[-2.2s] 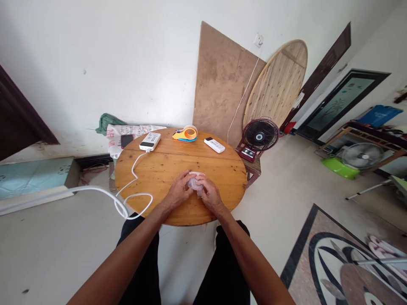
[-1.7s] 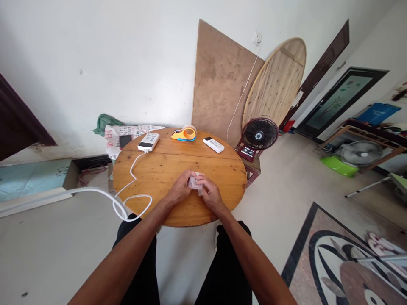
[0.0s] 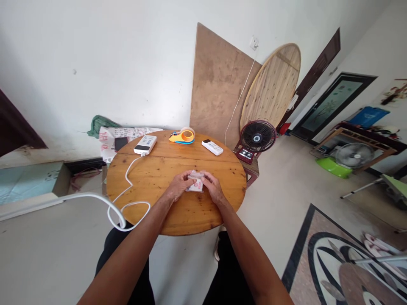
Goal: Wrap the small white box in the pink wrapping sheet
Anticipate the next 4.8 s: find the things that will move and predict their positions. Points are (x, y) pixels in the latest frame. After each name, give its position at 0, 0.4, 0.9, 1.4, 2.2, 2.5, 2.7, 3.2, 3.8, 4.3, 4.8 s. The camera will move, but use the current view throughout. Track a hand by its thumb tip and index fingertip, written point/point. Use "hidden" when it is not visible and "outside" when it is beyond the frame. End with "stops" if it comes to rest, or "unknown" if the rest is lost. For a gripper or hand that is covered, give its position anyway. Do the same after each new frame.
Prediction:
right hand: (202, 178)/(199, 174) (200, 173)/(198, 175) (200, 170)/(199, 174) (197, 174)/(194, 177) (203, 181)/(197, 179) (201, 182)/(196, 182) (199, 188)/(196, 181) (199, 193)/(196, 180) (201, 197)/(196, 182) (209, 191)/(207, 183) (210, 191)/(208, 184)

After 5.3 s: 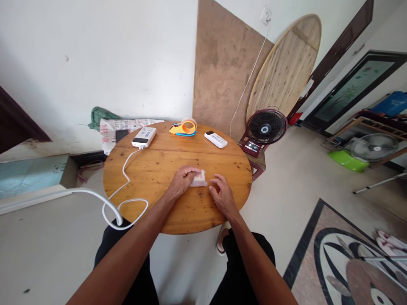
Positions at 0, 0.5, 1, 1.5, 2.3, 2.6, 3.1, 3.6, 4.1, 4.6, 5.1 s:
left hand: (195, 173)/(200, 173) (195, 173)/(199, 167) (194, 173)/(197, 165) (193, 172)/(194, 163) (195, 174)/(195, 164) (195, 175)/(199, 168) (195, 174)/(201, 173) (195, 174)/(201, 175) (190, 168)/(192, 163) (199, 174)/(202, 176) (181, 162)/(185, 161)

